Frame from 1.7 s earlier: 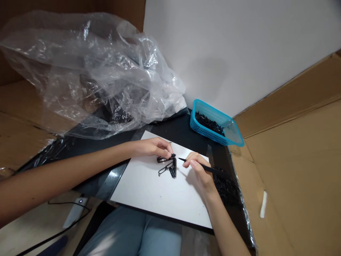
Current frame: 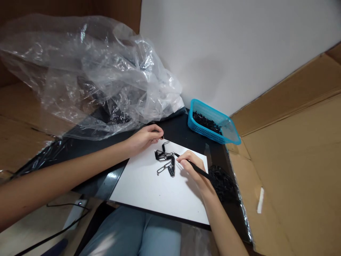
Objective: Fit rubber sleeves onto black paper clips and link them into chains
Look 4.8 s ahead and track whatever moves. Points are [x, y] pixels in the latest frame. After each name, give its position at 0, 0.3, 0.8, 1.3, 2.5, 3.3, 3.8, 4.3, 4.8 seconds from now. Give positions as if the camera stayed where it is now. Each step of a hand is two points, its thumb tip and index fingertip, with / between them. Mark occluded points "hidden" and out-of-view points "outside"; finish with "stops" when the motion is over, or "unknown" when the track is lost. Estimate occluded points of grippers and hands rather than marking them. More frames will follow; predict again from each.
black tweezers: [194, 166] [202, 164] [195, 164] [193, 161] [195, 163] [196, 162] [197, 162] [190, 169] [205, 159]
bunch of black clip loops: [166, 159] [166, 161] [167, 163] [167, 166] [167, 166] [167, 166] [168, 166] [166, 164] [166, 164]
small black rubber sleeve: hidden hidden hidden [178, 155] [172, 151] [172, 153] [173, 153] [179, 152] [183, 152]
left hand: [166, 135]/[164, 135] [171, 144]/[167, 144] [173, 149]/[170, 152] [177, 158]/[173, 161] [176, 159]/[169, 161] [177, 160]/[169, 162] [177, 159]/[169, 161] [169, 148]/[168, 147] [168, 148]/[167, 148]
right hand: [183, 159]/[179, 164] [192, 159]/[185, 161] [189, 162]/[184, 167] [198, 162]/[196, 169] [189, 161]/[184, 164] [189, 158]/[184, 161] [189, 158]/[185, 163] [187, 161]/[185, 166] [198, 153]/[194, 158]

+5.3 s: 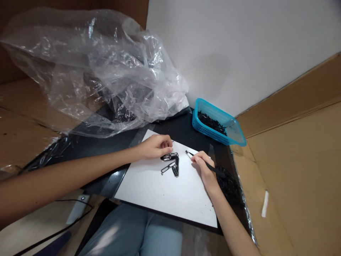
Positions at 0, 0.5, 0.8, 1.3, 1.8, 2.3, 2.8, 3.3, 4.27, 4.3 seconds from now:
black tweezers: [207, 164] [204, 156] [228, 147] [256, 139] [192, 161] [195, 154] stops
small black rubber sleeve: [187, 151] [190, 152] [220, 146] hidden hidden hidden hidden hidden hidden hidden
left hand: [172, 149]/[172, 149] [173, 150]/[171, 150] [172, 148]/[170, 148] [167, 140]/[167, 139] [169, 147]/[167, 147] [182, 148]/[172, 150] [183, 153]/[176, 156] [185, 156]/[178, 161] [178, 139]/[172, 137] [179, 141]/[173, 139]
right hand: [195, 157]/[193, 163] [207, 153]/[206, 158] [235, 150]/[235, 157] [241, 128]/[233, 131] [193, 156]/[185, 155] [182, 151]/[179, 152] [180, 156]/[178, 164] [179, 160]/[176, 166] [171, 160]/[170, 156] [171, 160]/[170, 155]

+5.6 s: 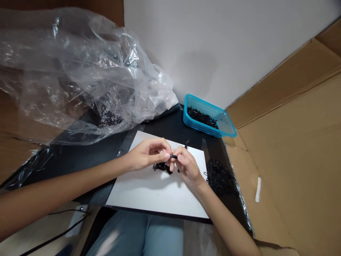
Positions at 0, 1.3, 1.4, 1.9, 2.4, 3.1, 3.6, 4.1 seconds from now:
bunch of black clip loops: [163, 167] [166, 164] [166, 164] [167, 166] [167, 166] [166, 164] [169, 160] [170, 166]
left hand: [173, 155]/[169, 156] [173, 157]/[166, 160] [173, 157]/[166, 160] [173, 157]/[167, 159] [172, 157]/[168, 159] [168, 155]/[163, 160] [161, 134]/[158, 136] [172, 151]/[166, 150]
right hand: [177, 155]/[174, 160] [170, 160]/[171, 161] [170, 160]/[171, 162] [170, 160]/[172, 161] [170, 158]/[173, 160] [170, 157]/[172, 159] [173, 151]/[172, 155] [171, 152]/[168, 157]

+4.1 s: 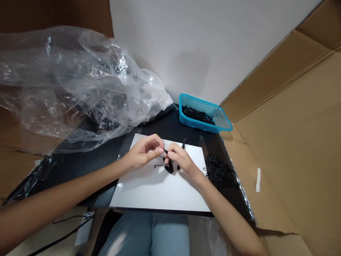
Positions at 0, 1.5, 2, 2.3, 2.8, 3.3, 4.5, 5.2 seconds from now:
left hand: [168, 151]/[163, 150] [166, 158]/[164, 159] [171, 156]/[166, 157] [169, 154]/[163, 163] [171, 158]/[166, 161] [171, 159]/[166, 162] [167, 153]/[164, 157] [171, 160]/[166, 164]
right hand: [167, 152]/[166, 157] [168, 154]/[168, 156] [170, 157]/[175, 162] [170, 159]/[171, 161] [168, 159]/[170, 163] [169, 158]/[173, 164] [170, 154]/[171, 162] [170, 163]/[169, 166]

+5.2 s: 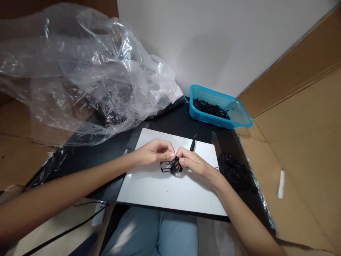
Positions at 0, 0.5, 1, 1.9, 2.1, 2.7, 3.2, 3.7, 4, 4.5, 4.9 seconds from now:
bunch of black clip loops: [172, 165] [172, 165] [171, 164] [171, 165] [171, 165] [171, 165] [173, 162] [171, 159] [172, 161] [180, 163] [179, 158]
small black rubber sleeve: hidden hidden hidden [174, 148] [178, 150] [243, 101] hidden hidden hidden hidden hidden
left hand: [180, 157]/[174, 161] [179, 154]/[177, 160] [177, 150]/[176, 156] [177, 144]/[171, 145] [181, 151]/[176, 150] [171, 144]/[170, 148] [171, 160]/[173, 162] [171, 156]/[173, 151] [176, 155]/[175, 151] [180, 150]/[172, 155] [177, 151]/[174, 154]
right hand: [178, 160]/[178, 163] [178, 156]/[178, 161] [178, 154]/[178, 159] [176, 150]/[174, 157] [178, 153]/[179, 156] [247, 108]/[249, 109] [181, 149]/[184, 156] [177, 158]/[177, 160] [177, 158]/[175, 157] [176, 153]/[177, 155] [175, 156]/[178, 160]

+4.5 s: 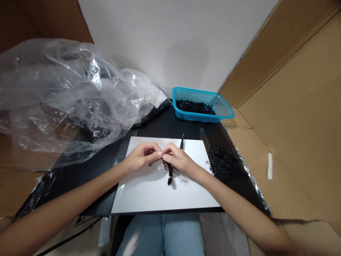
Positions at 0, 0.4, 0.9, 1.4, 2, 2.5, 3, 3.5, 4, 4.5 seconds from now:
bunch of black clip loops: [167, 166] [165, 162] [165, 162] [161, 160] [156, 161] [160, 155] [160, 155] [159, 161] [156, 165] [156, 165]
small black rubber sleeve: hidden hidden hidden hidden hidden hidden hidden [160, 150] [164, 158] [218, 99]
left hand: [165, 154]/[160, 160] [163, 155]/[162, 159] [164, 155]/[162, 159] [163, 158]/[161, 158] [161, 160]/[162, 161] [163, 159]/[158, 151] [153, 144]/[153, 148] [160, 152]/[158, 150] [164, 161]/[161, 159] [154, 145]/[154, 151]
right hand: [163, 157]/[165, 159] [164, 160]/[167, 164] [166, 159]/[169, 164] [164, 160]/[166, 162] [164, 159]/[166, 163] [167, 154]/[168, 158] [167, 156]/[169, 161] [164, 154]/[163, 158] [166, 159]/[167, 164] [221, 106]/[220, 113]

